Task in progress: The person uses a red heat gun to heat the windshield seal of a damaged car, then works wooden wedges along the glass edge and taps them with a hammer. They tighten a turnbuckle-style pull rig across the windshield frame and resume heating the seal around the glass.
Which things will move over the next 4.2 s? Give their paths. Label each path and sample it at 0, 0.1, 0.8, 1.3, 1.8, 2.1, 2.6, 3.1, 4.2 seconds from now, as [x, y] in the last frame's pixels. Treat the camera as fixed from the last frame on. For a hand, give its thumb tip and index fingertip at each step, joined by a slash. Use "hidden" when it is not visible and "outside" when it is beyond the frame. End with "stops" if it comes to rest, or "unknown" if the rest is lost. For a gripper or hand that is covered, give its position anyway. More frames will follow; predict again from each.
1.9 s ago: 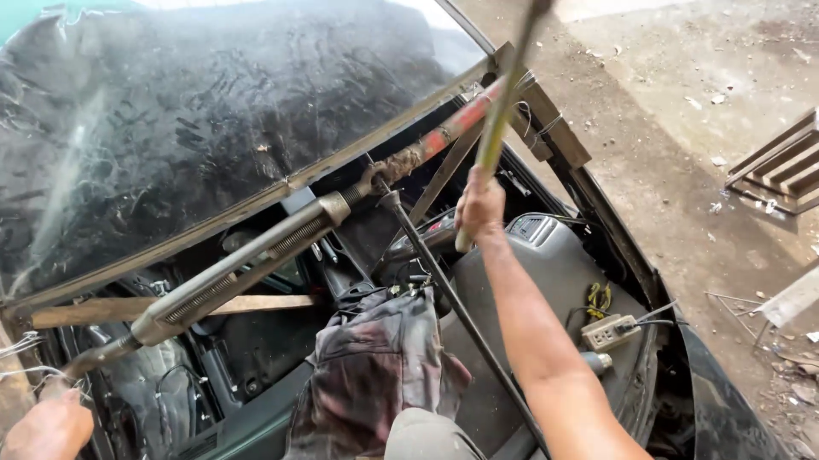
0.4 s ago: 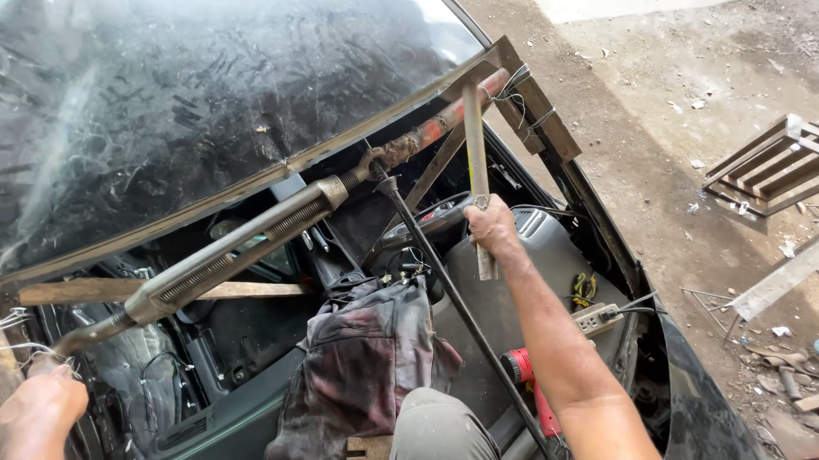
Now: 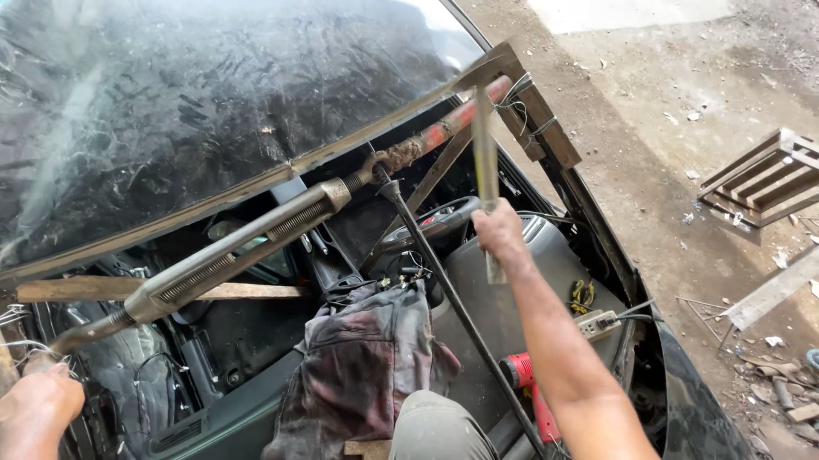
yellow-handled hammer with flat metal head: [485, 160] [489, 165] [474, 167] [462, 180] [454, 189] [425, 190] [328, 151] [330, 141] [341, 201]
right hand: [480, 208]/[488, 208] [478, 215]/[483, 220] [470, 235]/[480, 235] [466, 240]/[475, 236] [456, 242]/[465, 238] [417, 254]/[421, 252] [339, 186]/[355, 198] [337, 172]/[360, 178] [351, 229]/[373, 232]

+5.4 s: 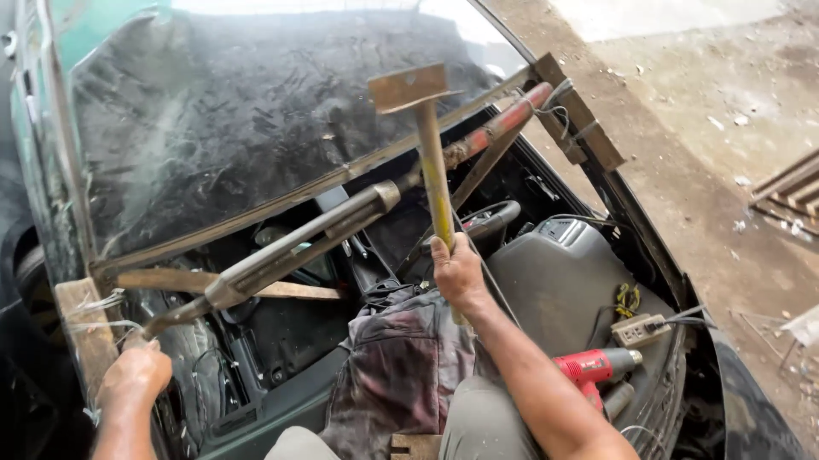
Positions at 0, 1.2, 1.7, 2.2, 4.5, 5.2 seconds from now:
yellow-handled hammer with flat metal head: [435, 185] [523, 144] [593, 68] [558, 86] [379, 359] [379, 359]
red heat gun: [589, 369] [589, 369] [589, 369] [589, 369] [593, 345] [114, 86]
right hand: [437, 235]/[444, 242] [512, 161]/[524, 177] [559, 112]/[549, 132] [534, 136]/[531, 156] [599, 366]/[606, 359] [261, 106]/[272, 95]

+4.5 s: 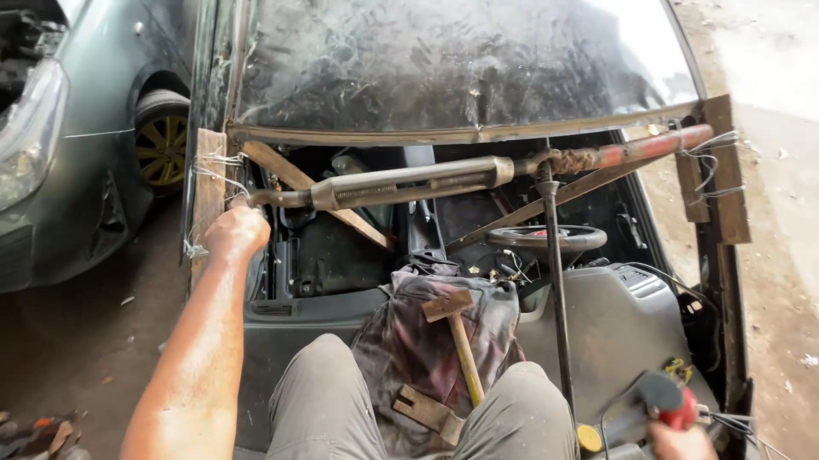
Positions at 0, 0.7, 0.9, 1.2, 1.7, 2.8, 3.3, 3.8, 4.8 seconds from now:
red heat gun: [671, 402] outside outside outside outside outside outside outside outside
left hand: [254, 210]/[240, 207] [262, 200]/[261, 206] [265, 204]/[266, 209] [266, 212]/[267, 212] [270, 213]/[268, 211] [261, 220]/[258, 221] [271, 206]/[263, 215] [291, 209]/[280, 229] [145, 427]/[81, 355]
right hand: [650, 426]/[659, 422] [487, 12]/[495, 6] outside outside outside [324, 17]/[336, 20] [337, 26]/[342, 37] outside/[406, 23] outside

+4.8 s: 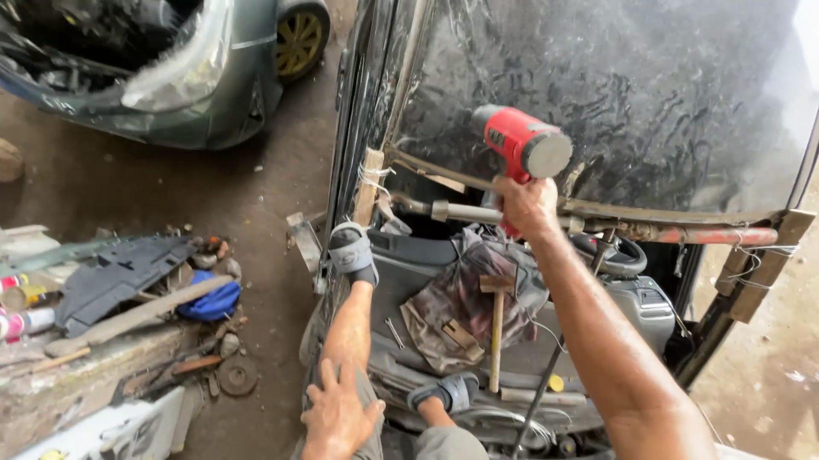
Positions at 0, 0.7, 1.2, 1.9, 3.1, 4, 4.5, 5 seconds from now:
red heat gun: [525, 144] [501, 94] [491, 94] [508, 90] [440, 150] [503, 99] [541, 76] [574, 42]
left hand: [380, 402]/[344, 354] [367, 369]/[331, 346] [365, 369]/[330, 347] [364, 368]/[329, 348] [367, 366]/[337, 348] [371, 361]/[341, 344] stops
right hand: [498, 177]/[502, 179] [484, 134]/[486, 137] [474, 129]/[479, 133] [487, 124]/[492, 130] [439, 178]/[446, 167] [492, 132]/[501, 119] [526, 112]/[536, 109] [556, 78]/[566, 72]

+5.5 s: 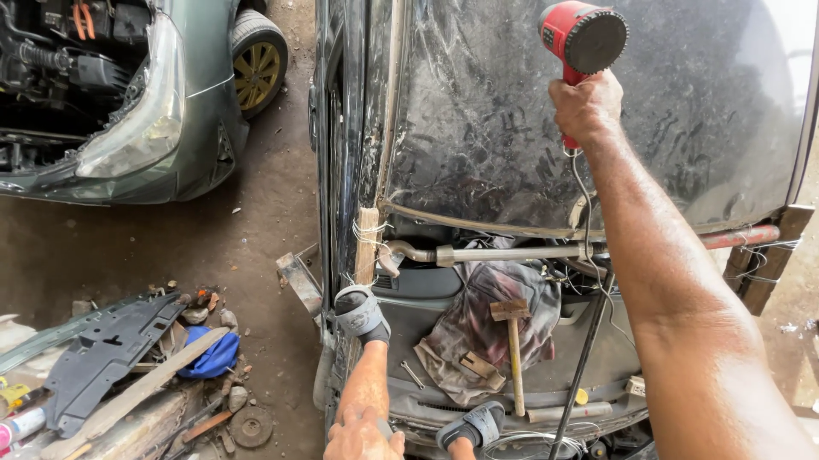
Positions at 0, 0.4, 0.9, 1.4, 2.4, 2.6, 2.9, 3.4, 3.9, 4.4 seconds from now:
red heat gun: [581, 41] [576, 39] [542, 36] [473, 74] [454, 69] [446, 79] [429, 102] [409, 154] [465, 107] [434, 156]
right hand: [557, 86]/[568, 79] [551, 83]/[562, 74] [522, 83]/[532, 74] [462, 113]/[470, 99] [451, 108]/[459, 92] [446, 118]/[452, 98] [436, 139]/[443, 123] [421, 188]/[426, 172] [460, 146]/[469, 133] [437, 190]/[445, 173]

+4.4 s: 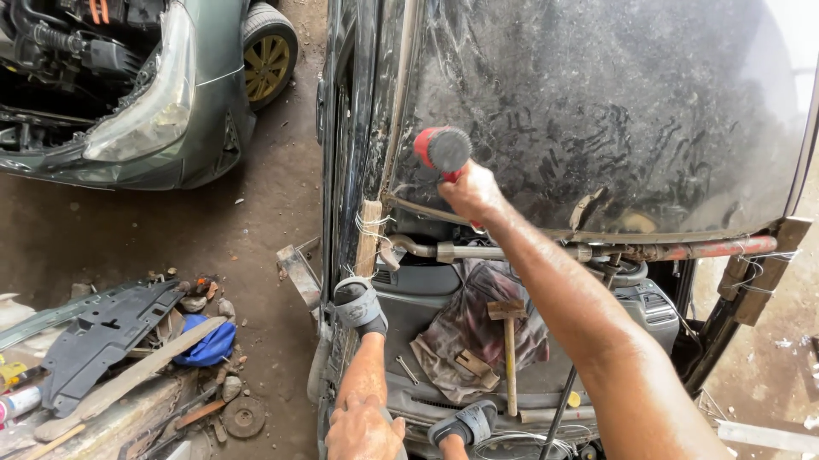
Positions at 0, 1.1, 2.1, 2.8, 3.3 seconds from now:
red heat gun: [443, 151] [518, 86] [533, 70] [485, 105] [555, 79]
left hand: [400, 424]/[369, 402] [401, 422]/[373, 399] [400, 420]/[373, 393] stops
right hand: [444, 186]/[453, 169] [502, 125]/[513, 117] [517, 107]/[531, 88] [478, 137]/[489, 123] [530, 115]/[545, 106]

